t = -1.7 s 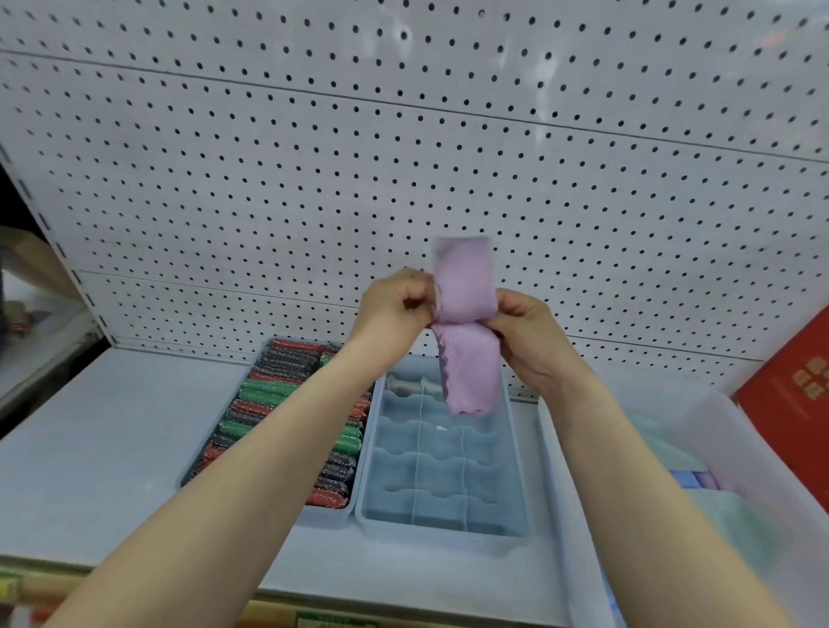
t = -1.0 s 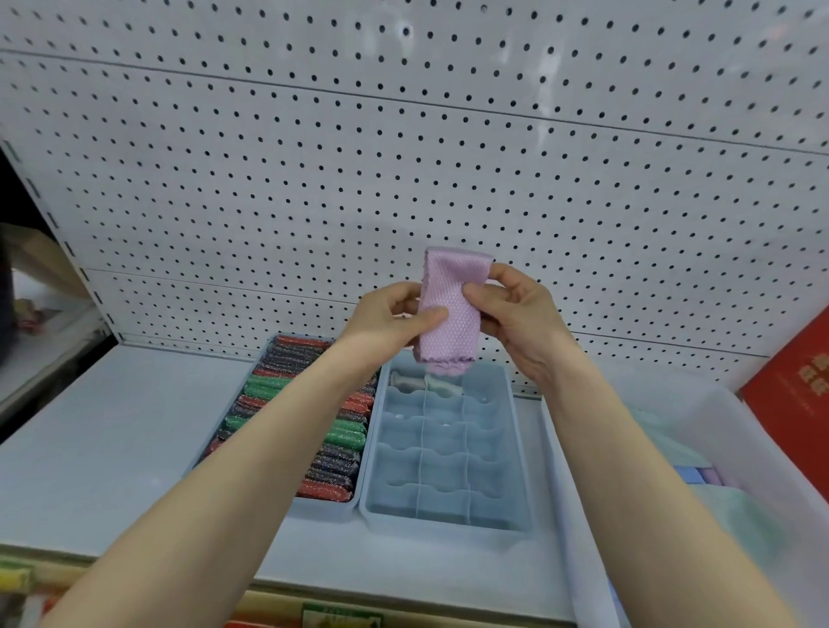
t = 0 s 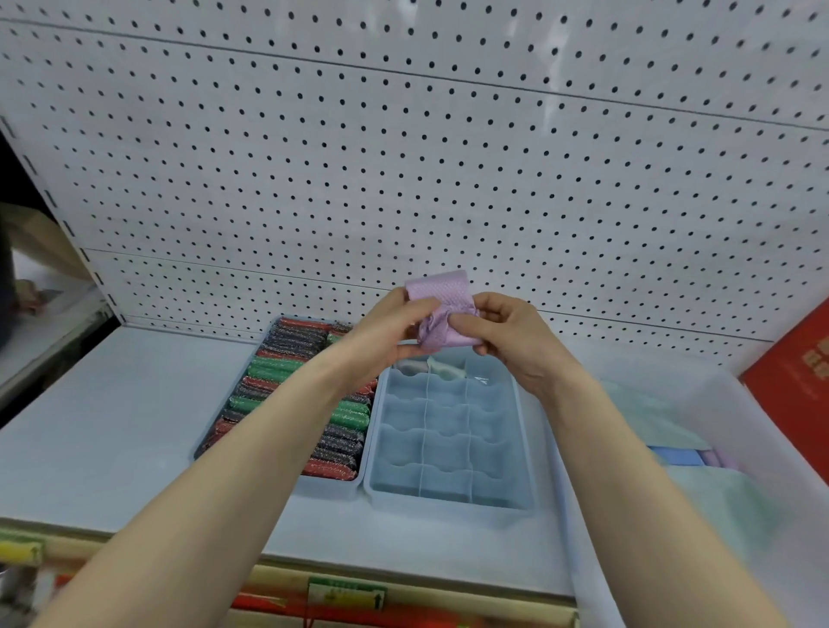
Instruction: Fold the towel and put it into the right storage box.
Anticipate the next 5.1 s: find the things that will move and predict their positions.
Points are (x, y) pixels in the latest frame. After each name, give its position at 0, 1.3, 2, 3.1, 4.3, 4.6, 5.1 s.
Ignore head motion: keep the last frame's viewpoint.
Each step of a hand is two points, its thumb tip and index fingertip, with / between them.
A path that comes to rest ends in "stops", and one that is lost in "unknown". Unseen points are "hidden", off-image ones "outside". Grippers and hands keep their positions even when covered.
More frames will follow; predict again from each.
purple towel: (442, 311) (474, 363) (482, 374) stops
pale green towel: (648, 417) (648, 417) (648, 417) (537, 343) (470, 287) (459, 317) (470, 306)
left hand: (447, 311)/(445, 299) (432, 370)/(446, 360) (428, 370)/(442, 363) (536, 289)/(524, 282) (466, 301)/(470, 265) (459, 296)/(462, 274) (438, 267)/(462, 263)
right hand: (450, 322)/(450, 314) (501, 367)/(493, 356) (513, 341)/(505, 335) (589, 284)/(579, 285) (496, 219)/(500, 219) (483, 254)/(472, 285) (501, 276)/(484, 264)

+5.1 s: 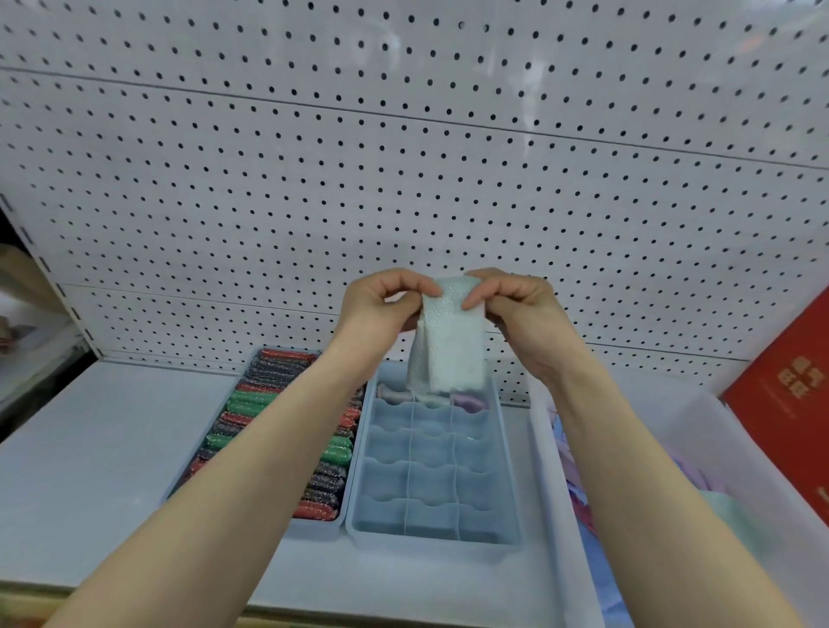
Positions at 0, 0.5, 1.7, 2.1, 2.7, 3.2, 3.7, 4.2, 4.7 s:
pale green towel: (449, 337) (436, 330) (432, 308) (419, 351) (395, 401) (387, 413) (390, 418) stops
blue towel: (560, 434) (560, 434) (560, 434) (560, 434) (560, 434) (560, 434) (560, 434) (585, 416) (699, 390)
left hand: (416, 300)/(438, 297) (407, 287)/(424, 282) (430, 332)/(422, 300) (399, 334)/(412, 337) (380, 402)/(387, 382) (367, 415)/(369, 393) (363, 412)/(366, 395) (499, 404)/(507, 383) (574, 335)/(574, 333)
right hand: (479, 307)/(460, 297) (450, 302)/(436, 305) (440, 324)/(448, 291) (438, 360)/(433, 358) (397, 408)/(398, 404) (398, 419)/(396, 404) (431, 379)/(426, 376) (615, 432)/(615, 444) (644, 321)/(634, 321)

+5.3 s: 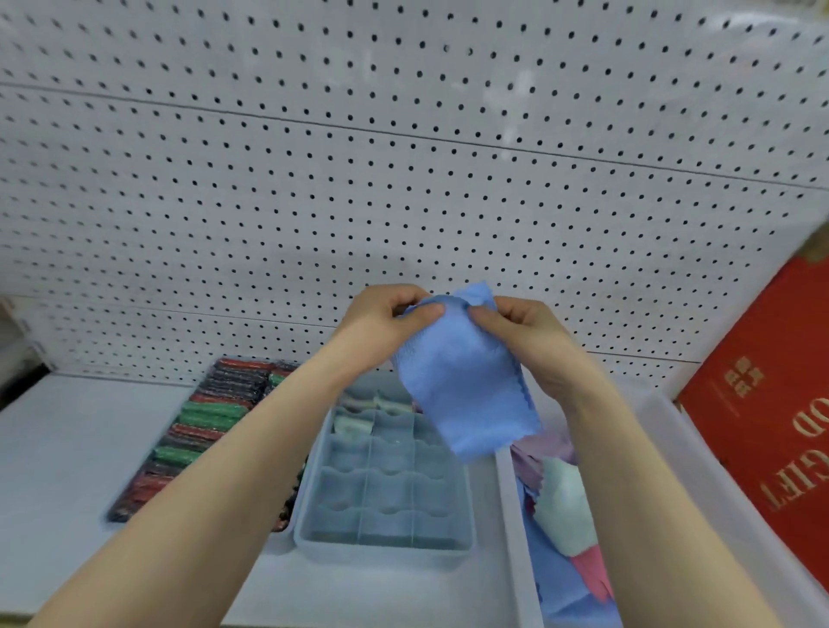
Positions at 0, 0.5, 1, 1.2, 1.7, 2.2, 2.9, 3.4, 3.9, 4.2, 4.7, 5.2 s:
blue towel: (464, 373) (410, 351) (393, 347) (398, 370) (384, 335) (388, 345) (384, 330) (373, 329) (376, 339) (373, 351) (363, 375) (361, 400)
left hand: (438, 311)/(438, 318) (389, 298)/(389, 260) (362, 273)/(368, 268) (360, 289)/(365, 288) (388, 289)/(402, 275) (358, 266)/(365, 275) (352, 306)/(372, 296) (367, 325)/(369, 316) (336, 296)/(361, 317) (355, 328)/(359, 313) (353, 361)/(353, 345) (347, 395)/(351, 379)
right hand: (469, 311)/(466, 326) (441, 282)/(437, 287) (436, 283)/(434, 287) (434, 286)/(439, 289) (410, 266)/(396, 278) (392, 328)/(390, 328) (420, 294)/(399, 280) (401, 304)/(393, 272) (388, 317)/(388, 315) (394, 329)/(382, 319) (384, 351)/(370, 328) (387, 400)/(364, 382)

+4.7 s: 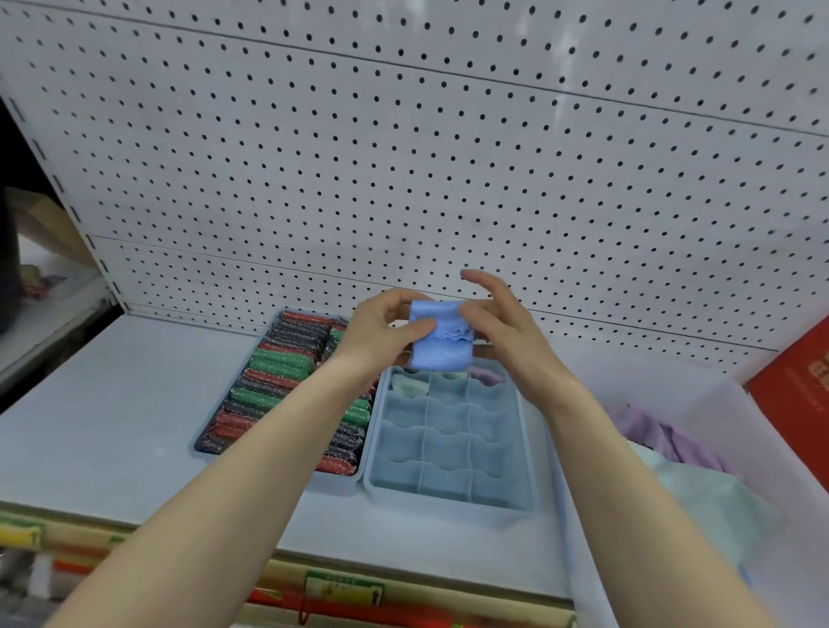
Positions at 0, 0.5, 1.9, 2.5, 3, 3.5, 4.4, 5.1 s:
blue towel: (442, 335) (433, 362) (452, 397) stops
pale green towel: (715, 502) (715, 502) (715, 502) (660, 360) (557, 314) (484, 310) (454, 346) (469, 293)
left hand: (431, 321)/(432, 305) (418, 354)/(422, 339) (457, 380)/(465, 373) (647, 361)/(632, 306) (502, 271)/(499, 254) (465, 235)/(427, 178) (461, 296)/(461, 293) (439, 264)/(469, 255)
right hand: (465, 313)/(452, 288) (457, 362)/(434, 343) (605, 388)/(590, 369) (661, 306)/(647, 309) (570, 261)/(555, 256) (492, 234)/(494, 239) (476, 275)/(462, 304) (518, 250)/(477, 257)

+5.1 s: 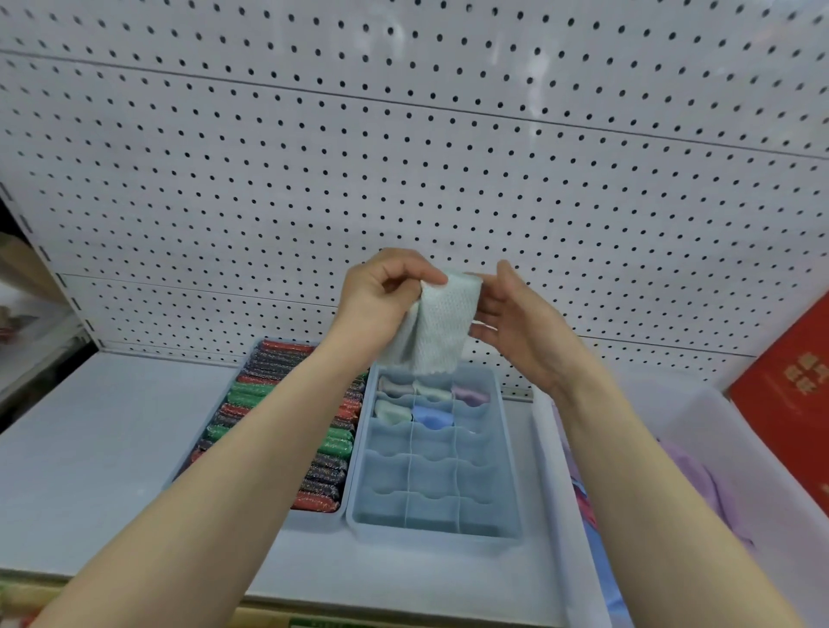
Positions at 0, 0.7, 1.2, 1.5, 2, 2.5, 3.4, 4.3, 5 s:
pale green towel: (437, 324) (439, 335) (427, 317) (420, 311) (432, 309) (428, 376) (460, 415) hidden (478, 424)
purple towel: (629, 448) (629, 448) (629, 448) (629, 448) (629, 448) (629, 448) (629, 448) (576, 446) (599, 377)
left hand: (413, 291)/(439, 282) (422, 278)/(439, 260) (422, 323)/(418, 304) (416, 318)/(414, 303) (444, 335)/(430, 300) (412, 359)/(420, 354) (423, 415)/(437, 405) (512, 393)/(527, 380) (582, 316)/(586, 320)
right hand: (489, 274)/(451, 282) (455, 292)/(455, 286) (454, 321)/(450, 286) (435, 338)/(431, 317) (441, 330)/(456, 296) (459, 382)/(439, 375) (479, 419)/(465, 404) (586, 415)/(577, 420) (633, 289)/(645, 300)

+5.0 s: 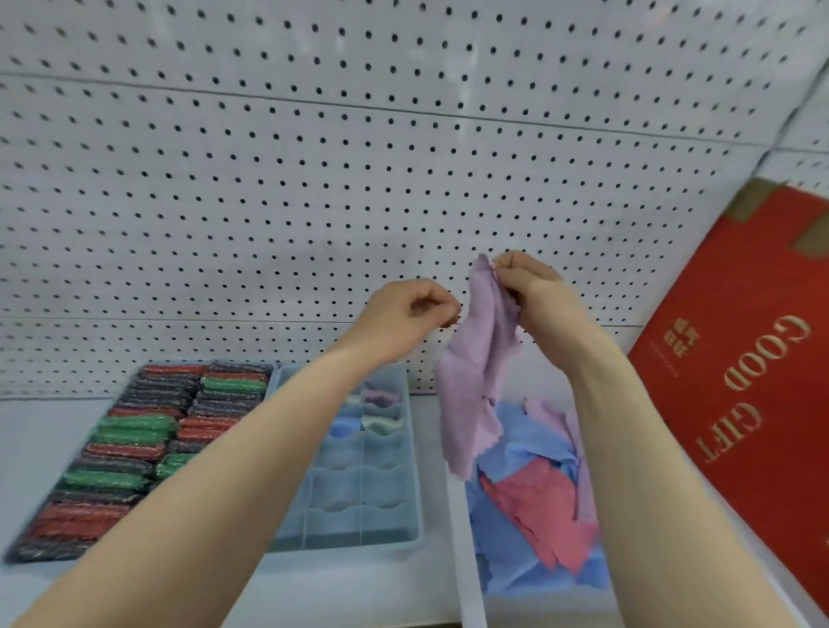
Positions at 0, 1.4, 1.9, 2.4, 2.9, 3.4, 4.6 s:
purple towel: (474, 366) (310, 329) (299, 381) (338, 347) (304, 339) (294, 331) (326, 335)
left hand: (450, 307)/(455, 310) (281, 272)/(267, 263) (258, 244)/(258, 221) (292, 288)/(303, 270) (263, 275)/(287, 275) (305, 276)/(317, 268) (297, 335)/(301, 311)
right hand: (493, 275)/(500, 286) (335, 264)/(320, 269) (318, 280)/(301, 266) (354, 250)/(337, 241) (352, 281)/(355, 277) (308, 253)/(311, 273) (340, 330)/(323, 316)

